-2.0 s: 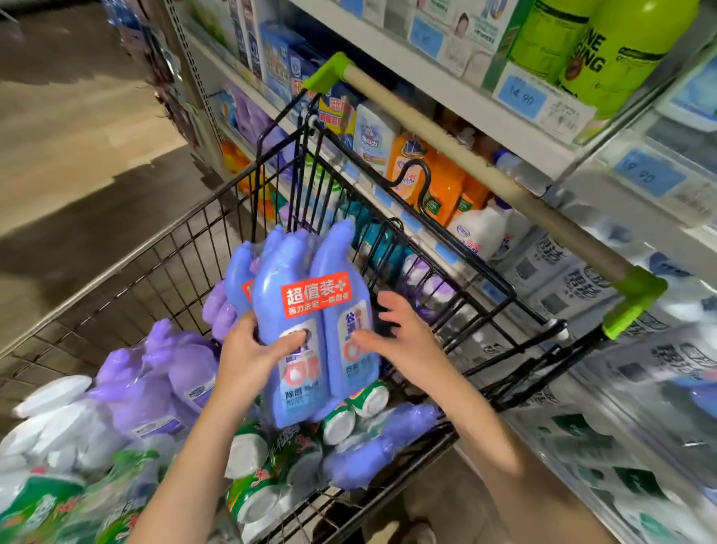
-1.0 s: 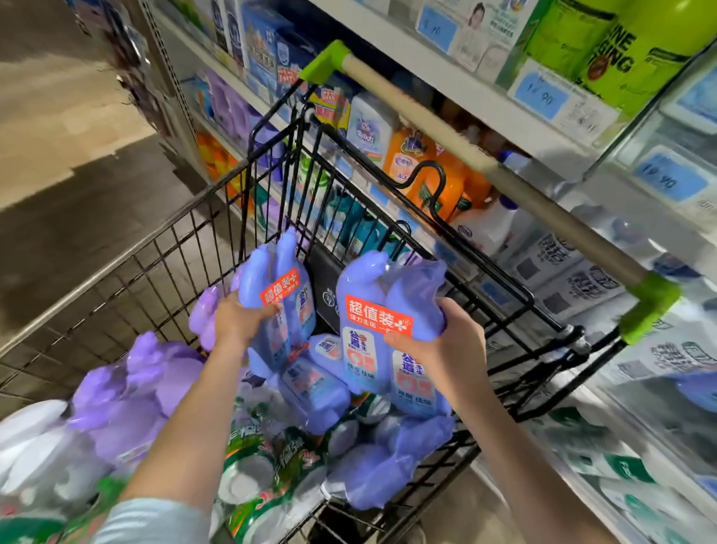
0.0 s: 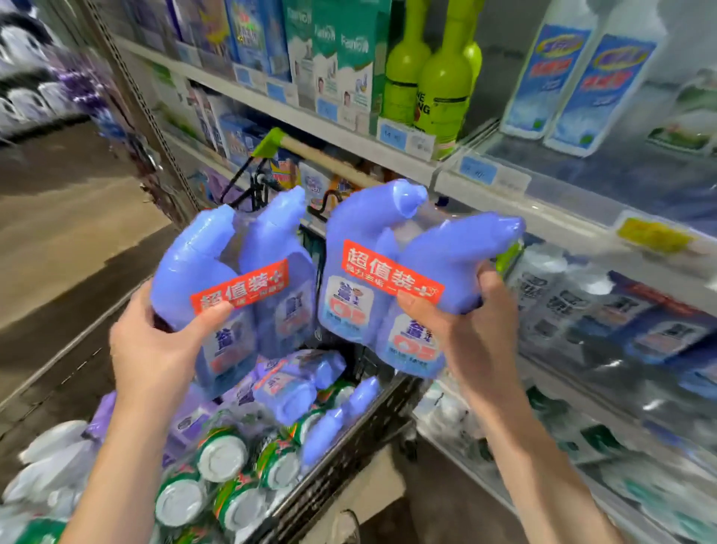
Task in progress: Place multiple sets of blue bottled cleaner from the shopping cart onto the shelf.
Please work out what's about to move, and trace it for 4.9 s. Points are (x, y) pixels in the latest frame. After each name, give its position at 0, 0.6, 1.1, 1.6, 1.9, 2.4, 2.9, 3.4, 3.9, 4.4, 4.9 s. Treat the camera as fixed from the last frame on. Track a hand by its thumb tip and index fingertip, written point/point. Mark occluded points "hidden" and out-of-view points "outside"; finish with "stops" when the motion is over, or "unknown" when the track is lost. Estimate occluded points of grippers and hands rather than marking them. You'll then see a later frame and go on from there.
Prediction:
blue cleaner twin pack: (401, 286) outside outside outside outside outside outside outside outside outside outside
blue cleaner twin pack: (237, 297) outside outside outside outside (713, 371) (672, 353) (660, 340) (663, 337) (664, 327) (670, 331)
left hand: (225, 302)/(197, 280) outside/(676, 410) outside (701, 406)/(709, 366) (693, 386)/(712, 350) (680, 353)/(669, 322) (618, 346)/(605, 304) (586, 353)/(592, 309) (632, 375)/(587, 311) (614, 373)/(598, 307) (581, 346)/(583, 306)
right hand: (400, 295)/(426, 267) outside outside outside outside outside outside outside outside outside (679, 381)/(702, 371)

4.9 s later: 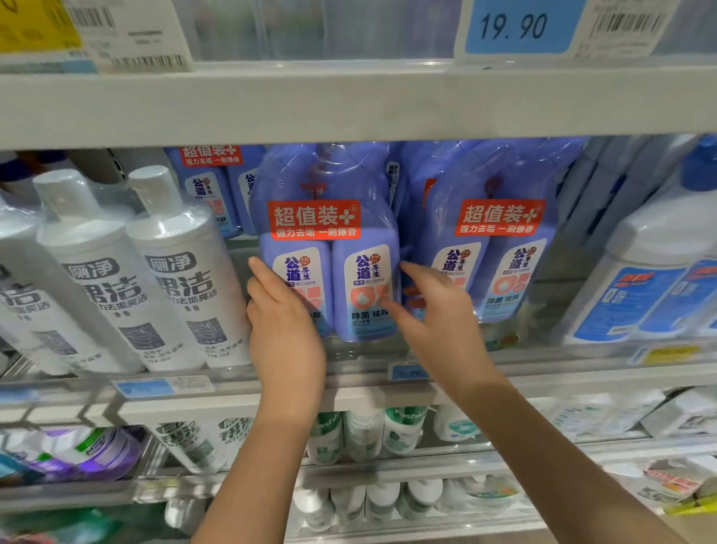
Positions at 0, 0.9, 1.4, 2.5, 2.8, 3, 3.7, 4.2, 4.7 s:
blue cleaner twin pack: (490, 236) (490, 236) (490, 236) (480, 236) (480, 238) (446, 269) stops
blue cleaner twin pack: (327, 241) (313, 241) (316, 243) (316, 250) (316, 250) (316, 250) (316, 250) hidden hidden
left hand: (289, 326)/(250, 273) (312, 304)/(253, 271) (334, 307)/(266, 279) (456, 311)/(406, 269) (444, 326)/(415, 284) (426, 337)/(409, 308) unknown
right hand: (382, 298)/(395, 270) (343, 284)/(366, 242) (374, 295)/(374, 267) (491, 284)/(513, 259) (480, 300)/(499, 272) (473, 319)/(471, 303) unknown

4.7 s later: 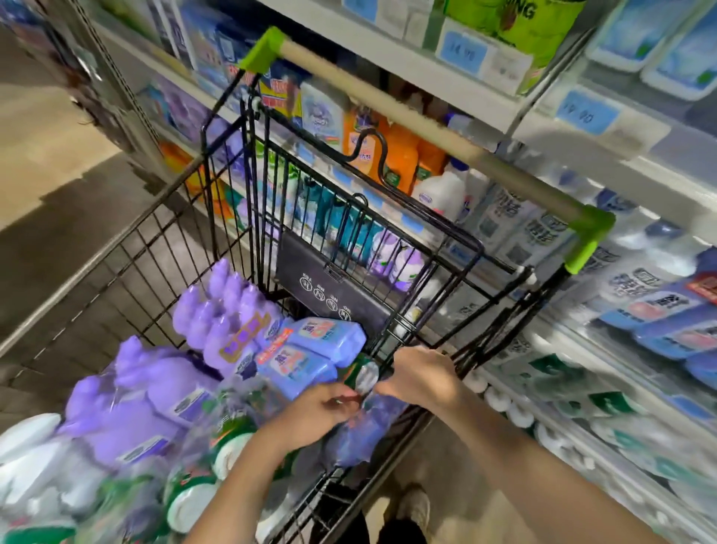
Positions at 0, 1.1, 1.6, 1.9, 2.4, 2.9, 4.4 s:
blue cleaner twin pack: (367, 426) (333, 391) (258, 371) (172, 370) (151, 370) (149, 367) (191, 431)
blue cleaner twin pack: (310, 353) (310, 353) (310, 353) (310, 353) (317, 360) (322, 363) (371, 351)
left hand: (354, 407)/(361, 403) (313, 381)/(315, 310) (248, 399)/(225, 355) (165, 392)/(138, 359) (126, 382)/(107, 362) (132, 387)/(113, 367) (171, 465)/(130, 441)
right hand: (376, 375)/(399, 358) (294, 370)/(303, 351) (260, 300)/(257, 283) (312, 314)/(315, 324) (289, 346)/(297, 344) (277, 335)/(286, 326) (378, 330)/(386, 308)

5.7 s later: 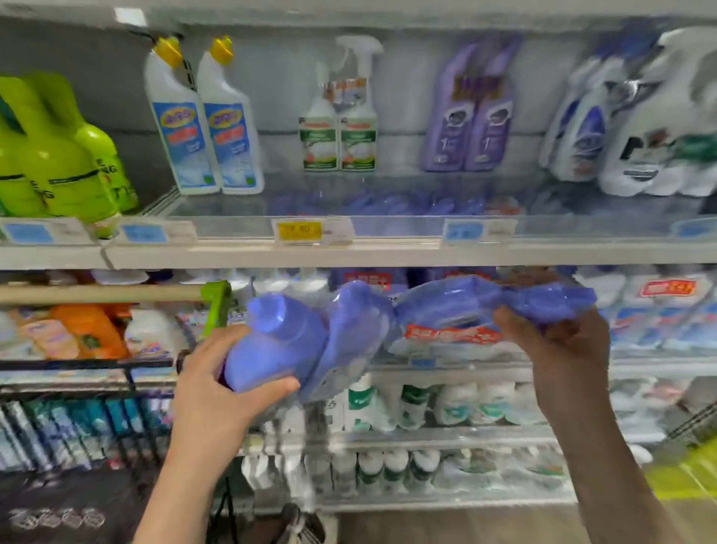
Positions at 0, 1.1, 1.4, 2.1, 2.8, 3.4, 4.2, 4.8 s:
blue cleaner twin pack: (314, 348) (388, 314) (394, 309) (389, 314) (382, 307) (377, 307) (373, 312) (373, 312)
left hand: (297, 389)/(275, 330) (381, 333)/(368, 304) (385, 324)/(374, 299) (380, 331)/(366, 302) (362, 331)/(342, 308) (359, 333)/(334, 305) (451, 329)/(447, 298) (455, 336)/(437, 305)
right hand: (510, 313)/(508, 293) (493, 302)/(497, 293) (502, 292)/(500, 285) (490, 285)/(499, 273) (403, 310)/(421, 276) (393, 322)/(407, 307) (501, 332)/(518, 320) (486, 330)/(497, 311)

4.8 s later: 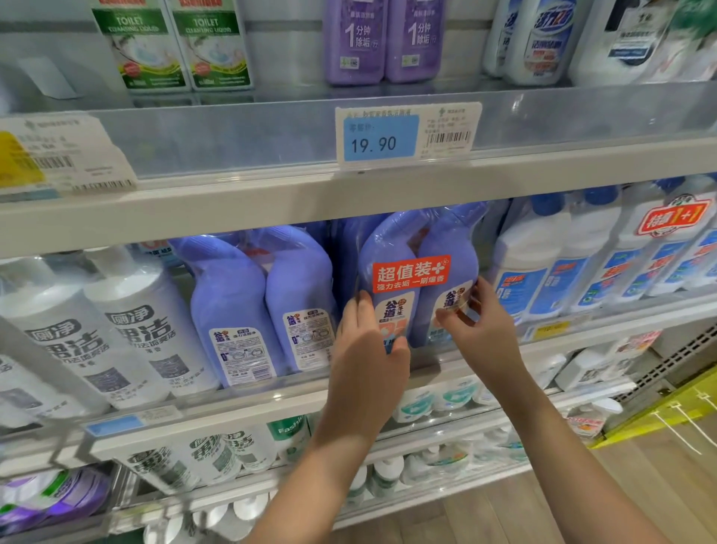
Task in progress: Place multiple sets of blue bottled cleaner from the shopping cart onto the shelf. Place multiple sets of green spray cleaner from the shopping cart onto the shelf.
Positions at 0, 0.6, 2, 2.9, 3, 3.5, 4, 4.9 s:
left hand: (394, 331)/(363, 285) (398, 331)/(387, 306) unknown
right hand: (440, 312)/(452, 281) (428, 331)/(451, 302) unknown

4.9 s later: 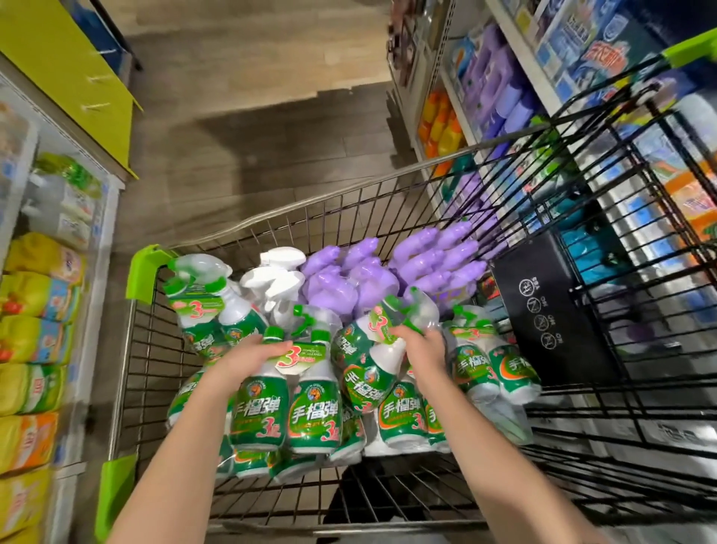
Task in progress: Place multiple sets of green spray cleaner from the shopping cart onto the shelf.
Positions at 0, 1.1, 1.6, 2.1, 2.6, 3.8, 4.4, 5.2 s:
green spray cleaner multipack: (287, 390) (302, 371) (631, 527) outside outside outside hidden hidden
green spray cleaner multipack: (379, 348) (437, 380) outside outside outside hidden hidden hidden
left hand: (299, 343)/(270, 331) (307, 351)/(261, 317) (567, 424)/(525, 358) outside outside outside unknown
right hand: (387, 328)/(398, 327) (439, 367)/(451, 350) outside outside outside unknown

